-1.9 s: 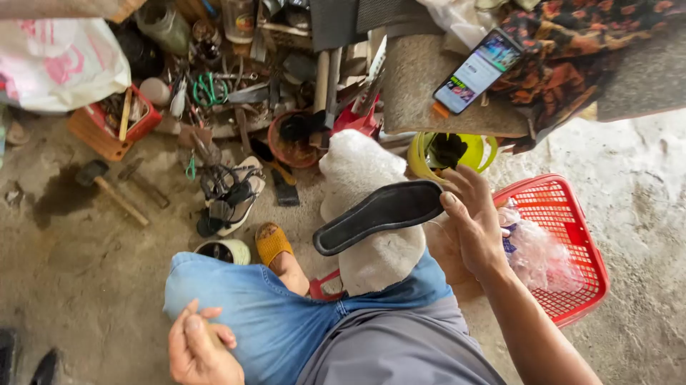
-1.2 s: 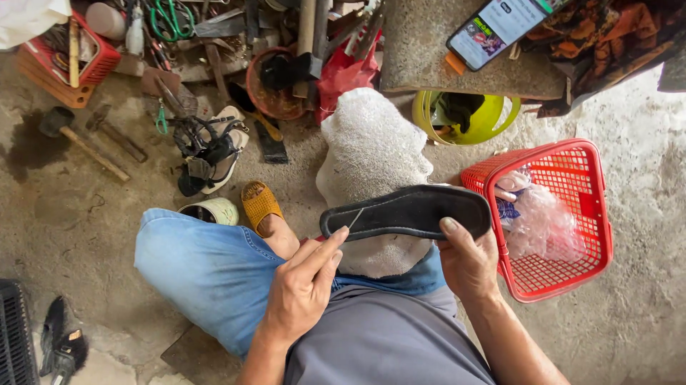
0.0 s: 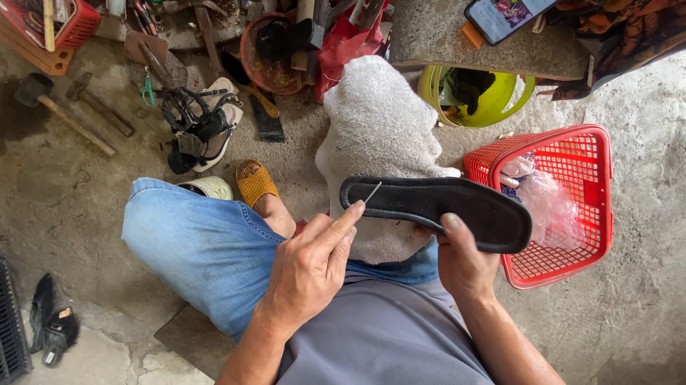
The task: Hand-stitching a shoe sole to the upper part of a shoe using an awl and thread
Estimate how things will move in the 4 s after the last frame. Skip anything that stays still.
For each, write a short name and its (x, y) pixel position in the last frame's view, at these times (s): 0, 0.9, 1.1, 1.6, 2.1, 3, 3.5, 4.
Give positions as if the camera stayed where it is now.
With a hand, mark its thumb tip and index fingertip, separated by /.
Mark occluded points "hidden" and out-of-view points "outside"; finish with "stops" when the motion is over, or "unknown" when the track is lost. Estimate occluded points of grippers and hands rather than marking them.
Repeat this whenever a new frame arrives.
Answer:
black shoe sole: (437, 207) (373, 277) (381, 276) (323, 267) (307, 261) (289, 268) (280, 272) (277, 273)
wooden-handled awl: (356, 210) (334, 209) (341, 203) (272, 216) (257, 203) hidden hidden hidden
white thread: hidden (428, 164) (428, 164) (428, 164) (428, 164) (428, 164) (452, 192) (445, 187)
left hand: (350, 233)/(360, 203) (320, 225)/(345, 202) (324, 218)/(353, 197) (265, 236)/(276, 208) (246, 224)/(260, 195) (255, 208)/(259, 202) (258, 213)/(255, 197) (254, 211)/(254, 197)
right hand: (449, 217)/(458, 194) (375, 272)/(359, 247) (384, 269)/(366, 243) (320, 275)/(308, 241) (306, 253)/(295, 237) (392, 217)/(405, 177) (474, 266)/(476, 259) (488, 251)/(489, 233)

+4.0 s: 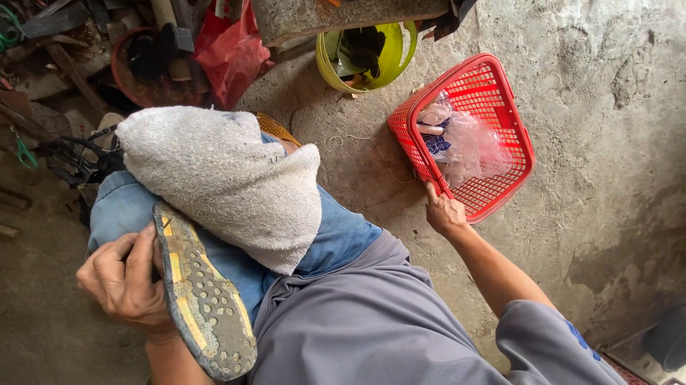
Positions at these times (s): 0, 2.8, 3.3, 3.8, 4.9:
black shoe sole: (204, 294) hidden hidden (178, 231) (171, 216)
white thread: (381, 155) (293, 140) outside (262, 185) (239, 193)

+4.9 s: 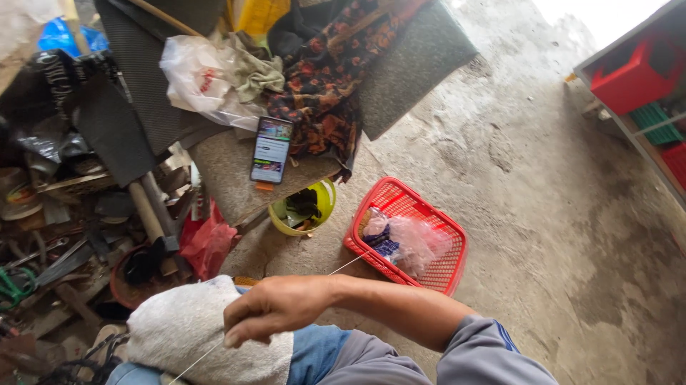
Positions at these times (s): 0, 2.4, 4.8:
black shoe sole: (175, 380) outside outside
white thread: (230, 337) outside (137, 358)
left hand: (202, 95)/(208, 88) outside unknown
right hand: (233, 345)/(242, 346) (363, 190)/(366, 180) (248, 281)/(229, 256)

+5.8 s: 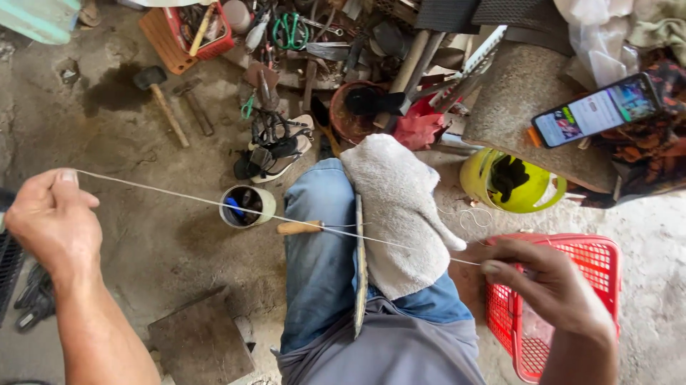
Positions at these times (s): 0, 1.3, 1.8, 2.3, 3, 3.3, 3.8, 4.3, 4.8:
black shoe sole: (360, 267) (360, 267) (360, 267) (360, 267) (373, 265) (369, 260) (382, 256) (333, 264) (333, 264)
wooden-handled awl: (311, 227) (322, 227) (323, 223) (335, 224) (334, 230) (333, 232) (188, 278) (321, 255) (226, 287)
white thread: (289, 219) (424, 225) (432, 234) (370, 224) (375, 227) (357, 227) (312, 239) (372, 224) (333, 235)
left hand: (77, 178)/(80, 171) (364, 257)/(361, 248) (323, 216)/(327, 210) (350, 229)/(351, 220) (368, 228)/(351, 232) (352, 238)/(329, 236) (229, 269)/(194, 261) (334, 244)/(336, 227) (237, 280)/(242, 282)
right hand: (488, 267)/(480, 266) (392, 273)/(385, 225) (448, 277)/(430, 283) (389, 232)/(380, 219) (399, 232)/(367, 210) (391, 231)/(359, 213) (389, 238)/(366, 210) (538, 259)/(577, 212) (362, 272)/(384, 201)

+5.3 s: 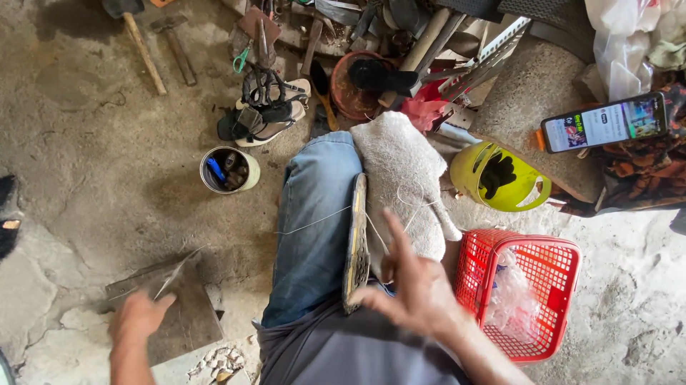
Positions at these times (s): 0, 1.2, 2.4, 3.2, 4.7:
black shoe sole: (356, 244) (375, 239) (383, 240) (410, 232) (467, 228)
wooden-handled awl: (166, 287) (360, 209) (353, 222) (397, 233) (420, 205)
white thread: (319, 220) (216, 239) (413, 214) stops
left hand: (172, 295)/(154, 298) (368, 207)/(364, 188) (357, 224)/(364, 216) (397, 231)/(403, 216) (403, 229)/(421, 203)
right hand: (355, 295)/(387, 212) (398, 232)/(405, 208) (384, 201)/(387, 200) (437, 263)/(434, 229) (504, 259)/(484, 230)

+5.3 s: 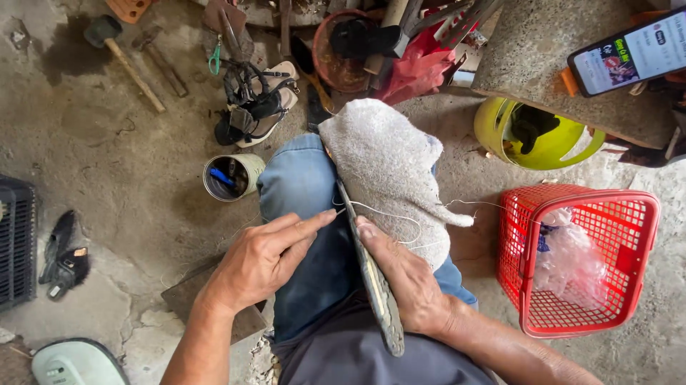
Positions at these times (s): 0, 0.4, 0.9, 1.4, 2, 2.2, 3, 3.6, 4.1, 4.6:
black shoe sole: (372, 273) (380, 254) (352, 270) (352, 270) (352, 270) (352, 270) (352, 270) (385, 245) (383, 237) (386, 234)
wooden-handled awl: (330, 217) (339, 204) (320, 222) (320, 217) (321, 212) (322, 210) (304, 226) (327, 222) (194, 296) (193, 278)
white thread: (397, 217) (397, 217) (397, 217) (353, 208) (357, 192) (358, 197) (315, 206) (347, 192) (281, 227) (316, 202)
left hand: (312, 238)/(333, 212) (319, 223)/(346, 200) (311, 231)/(322, 217) (326, 220)/(331, 220) (330, 206)/(326, 210) (337, 218)/(304, 224) (305, 231)/(301, 234) (336, 202)/(333, 203) (209, 304)/(210, 300) (183, 282)/(172, 271)
right hand: (368, 284)/(367, 229) (382, 273)/(368, 230) (401, 264)/(396, 244) (370, 244)/(368, 240) (375, 210)/(368, 174) (378, 208)/(369, 171) outside/(361, 273) (424, 278)/(428, 289) (419, 268)/(426, 278) (423, 269)/(421, 252)

